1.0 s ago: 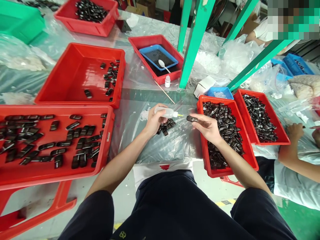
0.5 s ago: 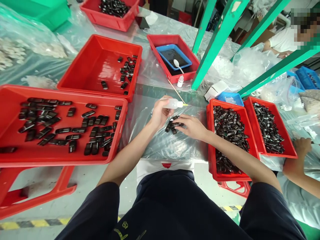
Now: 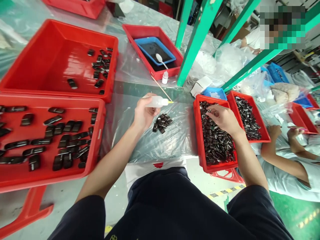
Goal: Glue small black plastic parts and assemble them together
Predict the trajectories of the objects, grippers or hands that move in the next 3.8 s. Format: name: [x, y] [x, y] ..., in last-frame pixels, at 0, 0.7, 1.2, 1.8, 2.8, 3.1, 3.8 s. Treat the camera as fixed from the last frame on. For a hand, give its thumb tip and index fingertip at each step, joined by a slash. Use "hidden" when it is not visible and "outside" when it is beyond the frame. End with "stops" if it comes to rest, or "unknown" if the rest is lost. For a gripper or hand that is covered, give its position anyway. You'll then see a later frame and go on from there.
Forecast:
clear glue bottle with yellow tip: [157, 102] [162, 105] [162, 106] [160, 104] [167, 112] [167, 112] [168, 114]
small black plastic part: hidden [207, 119] [196, 117] [183, 121] [190, 120] stops
left hand: [154, 96]/[157, 101] [159, 101]/[161, 104] [159, 101]/[161, 104] [157, 98]/[159, 102] [170, 110]/[167, 110] [170, 111]/[168, 110] [172, 113]/[168, 112]
right hand: [205, 115]/[204, 111] [203, 122]/[206, 121] [194, 118]/[190, 119] [179, 124]/[181, 123] [190, 123]/[187, 124] [190, 123]/[186, 124] [190, 124]/[184, 124]

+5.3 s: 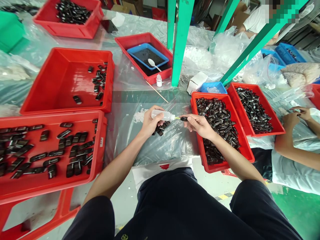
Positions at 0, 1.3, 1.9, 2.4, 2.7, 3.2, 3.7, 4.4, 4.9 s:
clear glue bottle with yellow tip: [163, 115] [162, 115] [152, 101] [136, 98] [133, 99] stops
left hand: [165, 113]/[163, 113] [166, 112]/[163, 113] [154, 104]/[149, 101] [140, 102]/[133, 96] [139, 101]/[130, 93] [138, 98]/[127, 89] [176, 131]/[176, 132] [177, 117]/[175, 118] [179, 121]/[176, 121]
right hand: [187, 118]/[178, 120] [185, 122]/[180, 115] [186, 119]/[185, 113] [178, 119]/[183, 114] [179, 117]/[182, 113] [180, 116]/[181, 112] [181, 116]/[181, 112] [176, 121]/[179, 120] [176, 123]/[178, 122]

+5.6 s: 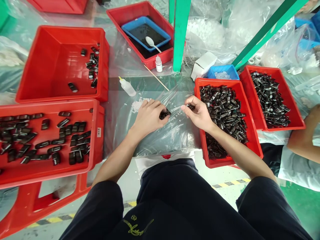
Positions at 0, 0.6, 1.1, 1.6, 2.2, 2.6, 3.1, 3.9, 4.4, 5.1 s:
small black plastic part: hidden hidden [168, 115] [174, 112] [179, 106] [179, 108] [177, 111] [178, 114] [182, 106] [179, 110]
left hand: [167, 115]/[164, 113] [160, 120]/[160, 117] [170, 119]/[169, 116] [173, 115]/[174, 108] [179, 121]/[180, 122] [171, 110]/[171, 110] [173, 108]/[173, 108] [175, 113]/[173, 111] [171, 124]/[170, 124] [175, 111]/[175, 112]
right hand: [181, 107]/[187, 107] [184, 106]/[185, 110] [172, 122]/[172, 113] [175, 117]/[176, 111] [177, 113]/[180, 109] [177, 114]/[180, 110] [176, 116]/[178, 112] [177, 118]/[177, 111] [180, 111]/[181, 107] [178, 114]/[179, 108]

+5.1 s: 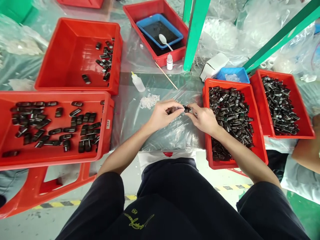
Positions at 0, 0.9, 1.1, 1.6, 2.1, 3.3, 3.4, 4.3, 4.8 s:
small black plastic part: [187, 109] [187, 111] [185, 107] [183, 114] [186, 117] hidden hidden hidden hidden
small black plastic part: hidden hidden hidden hidden hidden hidden [171, 109] [189, 103] [182, 111]
left hand: [184, 110]/[183, 111] [184, 111]/[184, 113] [181, 107]/[182, 100] [181, 110]/[185, 101] [183, 109]/[185, 106] [171, 113]/[171, 113] [174, 110]/[175, 110] [175, 119]/[176, 121] [180, 109]/[177, 108]
right hand: [185, 113]/[187, 107] [186, 115]/[187, 110] [183, 112]/[185, 110] [183, 117]/[184, 119] [185, 116]/[184, 119] [190, 102]/[191, 110] [188, 104]/[189, 113] [187, 108]/[195, 114] [182, 116]/[189, 119]

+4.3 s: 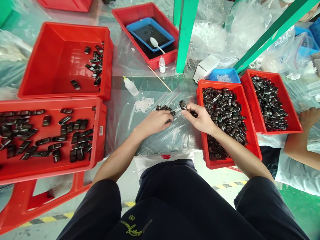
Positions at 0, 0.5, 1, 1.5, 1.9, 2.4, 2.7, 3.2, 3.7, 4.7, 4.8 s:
small black plastic part: [183, 105] [176, 113] [176, 115] [176, 114] [177, 113] [178, 111] [172, 107] hidden hidden hidden hidden
small black plastic part: hidden hidden hidden hidden hidden hidden hidden hidden [169, 113] [176, 113] [181, 106]
left hand: [170, 121]/[171, 123] [174, 112]/[171, 111] [175, 113]/[171, 112] [177, 111]/[172, 111] [176, 111]/[174, 111] [180, 109]/[176, 114] [176, 107]/[173, 110] [176, 109]/[177, 108] [171, 114]/[169, 112] [176, 110]/[176, 109] [175, 110]/[175, 112]
right hand: [181, 110]/[189, 116] [177, 118]/[184, 121] [176, 119]/[182, 122] [177, 119]/[183, 122] [177, 118]/[183, 121] [176, 116]/[184, 120] [180, 102]/[178, 117] [180, 107]/[181, 115] [183, 102]/[188, 112] [172, 118]/[180, 123] [178, 112]/[182, 117]

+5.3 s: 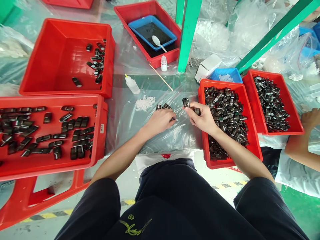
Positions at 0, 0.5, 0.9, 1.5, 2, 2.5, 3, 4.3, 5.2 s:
small black plastic part: [186, 103] [186, 103] [185, 103] [180, 110] [181, 109] [177, 108] hidden hidden hidden
small black plastic part: hidden hidden hidden hidden hidden hidden hidden [165, 119] [179, 112]
left hand: [174, 120]/[175, 121] [174, 123]/[175, 125] [175, 119]/[178, 120] [179, 108]/[175, 106] [179, 108]/[177, 107] [177, 106]/[172, 103] [169, 103]/[168, 102] [167, 121]/[169, 122] [176, 112]/[179, 109]
right hand: [183, 107]/[185, 112] [183, 108]/[185, 113] [183, 108]/[184, 113] [179, 116]/[183, 120] [180, 114]/[184, 119] [178, 111]/[179, 121] [182, 106]/[184, 116] [178, 114]/[185, 123] [180, 116]/[181, 117]

